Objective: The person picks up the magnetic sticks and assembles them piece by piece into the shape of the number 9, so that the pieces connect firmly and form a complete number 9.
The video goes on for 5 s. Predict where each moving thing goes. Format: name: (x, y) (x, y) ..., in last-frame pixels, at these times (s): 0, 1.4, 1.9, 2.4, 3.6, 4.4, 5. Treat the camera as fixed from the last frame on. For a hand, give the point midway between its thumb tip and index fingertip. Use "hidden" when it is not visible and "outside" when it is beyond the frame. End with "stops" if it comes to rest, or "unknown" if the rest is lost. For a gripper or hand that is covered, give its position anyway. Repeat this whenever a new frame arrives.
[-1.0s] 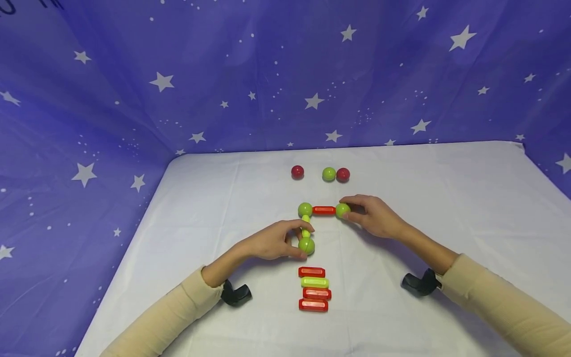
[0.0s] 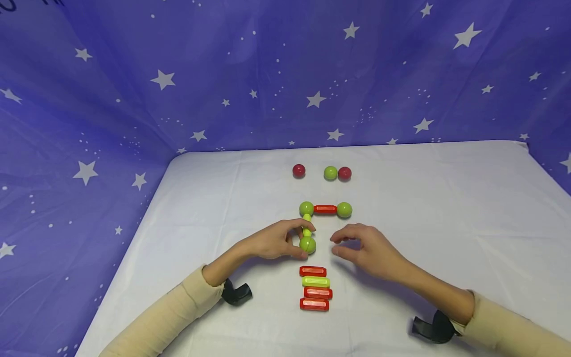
red magnetic stick: (313, 271) (323, 266) (324, 263) (330, 253) (328, 245) stops
right hand: (331, 248) (329, 267) (327, 267) (333, 257) (331, 247) (331, 243) (335, 194)

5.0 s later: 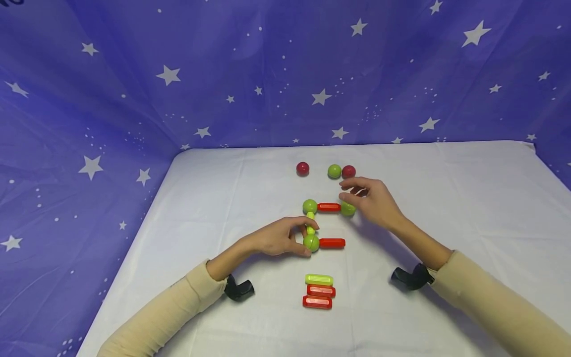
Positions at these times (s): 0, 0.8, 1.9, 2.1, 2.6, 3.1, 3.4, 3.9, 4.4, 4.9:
green magnetic ball: (335, 172) (334, 171) (332, 177) (332, 177) (333, 178) (332, 181) (334, 180) (340, 188) (349, 208) (353, 233)
right hand: (340, 192) (334, 174) (333, 175) (334, 176) (333, 174) (331, 178) (333, 180) (339, 189) (348, 210) (353, 235)

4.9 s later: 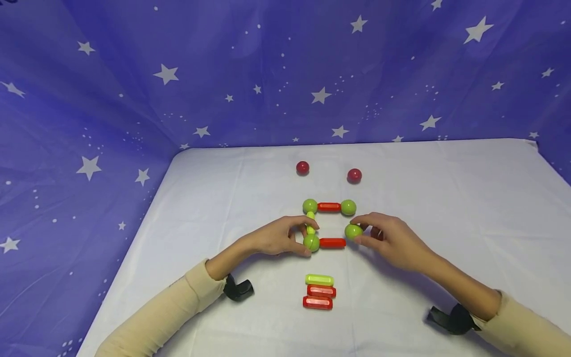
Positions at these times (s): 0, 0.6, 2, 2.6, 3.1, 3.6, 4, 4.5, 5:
yellow-green magnetic stick: (319, 280) (319, 280) (319, 280) (319, 280) (319, 280) (319, 280) (320, 280) (343, 279) (353, 280)
right hand: (353, 235) (355, 245) (353, 247) (354, 243) (333, 269) (319, 281) (322, 282) (343, 281) (350, 285)

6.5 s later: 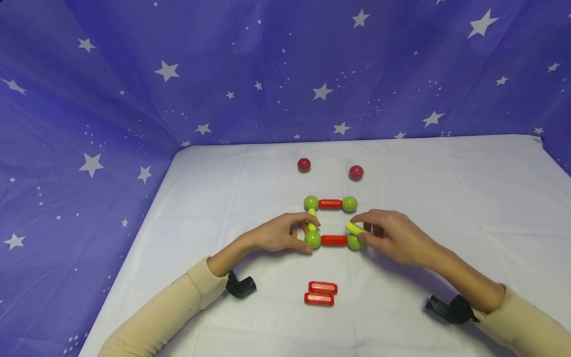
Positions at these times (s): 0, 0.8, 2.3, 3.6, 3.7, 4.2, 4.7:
right hand: (355, 233) (355, 230) (351, 222) stops

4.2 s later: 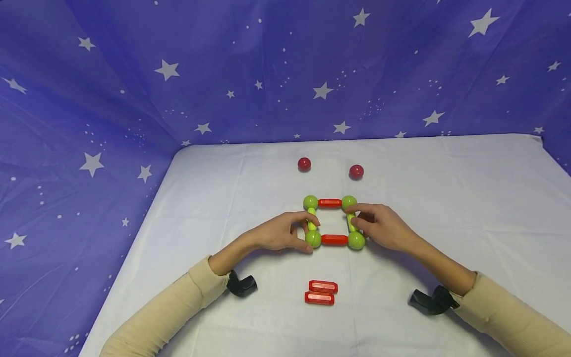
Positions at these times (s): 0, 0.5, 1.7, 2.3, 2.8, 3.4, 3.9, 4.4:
red magnetic stick: (323, 287) (323, 287) (323, 287) (323, 287) (323, 287) (323, 286) (328, 286) (349, 280)
right hand: (348, 219) (348, 219) (350, 221) (340, 255) (328, 279) (324, 286) (330, 286) (350, 281)

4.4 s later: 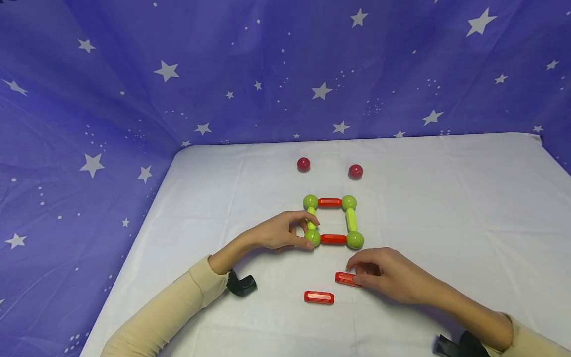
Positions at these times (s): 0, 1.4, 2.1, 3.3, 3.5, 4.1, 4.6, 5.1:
red magnetic stick: (349, 280) (355, 270) (355, 269) (358, 263) stops
right hand: (349, 280) (348, 269) (348, 271) (355, 265) stops

